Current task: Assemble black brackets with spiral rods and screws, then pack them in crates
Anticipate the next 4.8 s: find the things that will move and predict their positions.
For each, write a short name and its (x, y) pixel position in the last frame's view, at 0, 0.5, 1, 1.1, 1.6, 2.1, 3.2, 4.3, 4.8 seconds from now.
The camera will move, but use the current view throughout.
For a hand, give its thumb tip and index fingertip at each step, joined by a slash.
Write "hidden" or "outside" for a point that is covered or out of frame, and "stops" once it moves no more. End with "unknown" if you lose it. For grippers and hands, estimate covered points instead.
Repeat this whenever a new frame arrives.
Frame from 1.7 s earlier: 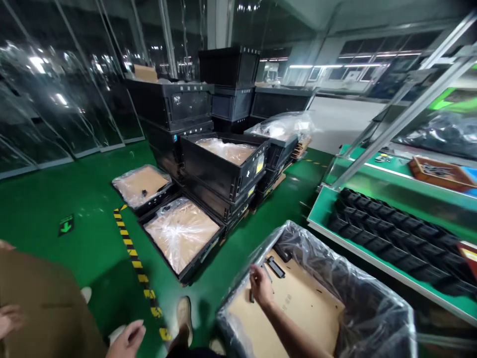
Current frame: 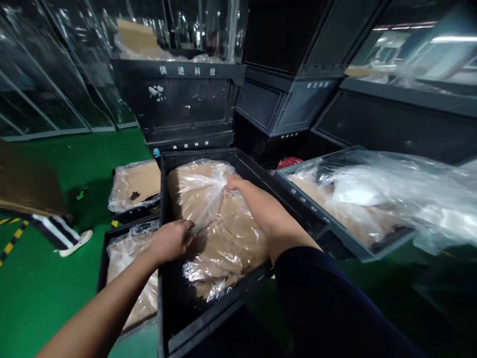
clear plastic liner bag over cardboard: (216, 221) (229, 213) stops
left hand: (192, 235)/(193, 230) (226, 195)/(221, 185) (220, 192)/(217, 193) (219, 191)/(216, 193) (219, 188)/(218, 189) (219, 189)/(218, 189) (227, 181)/(224, 182) (228, 185)/(228, 187) (227, 186)/(228, 184)

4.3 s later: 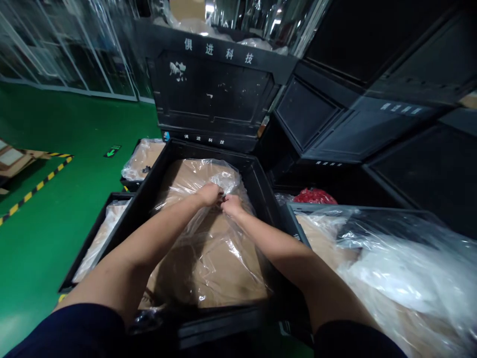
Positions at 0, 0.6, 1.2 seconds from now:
left hand: (220, 196)/(221, 198) (220, 196)/(223, 195) (216, 188)/(218, 185)

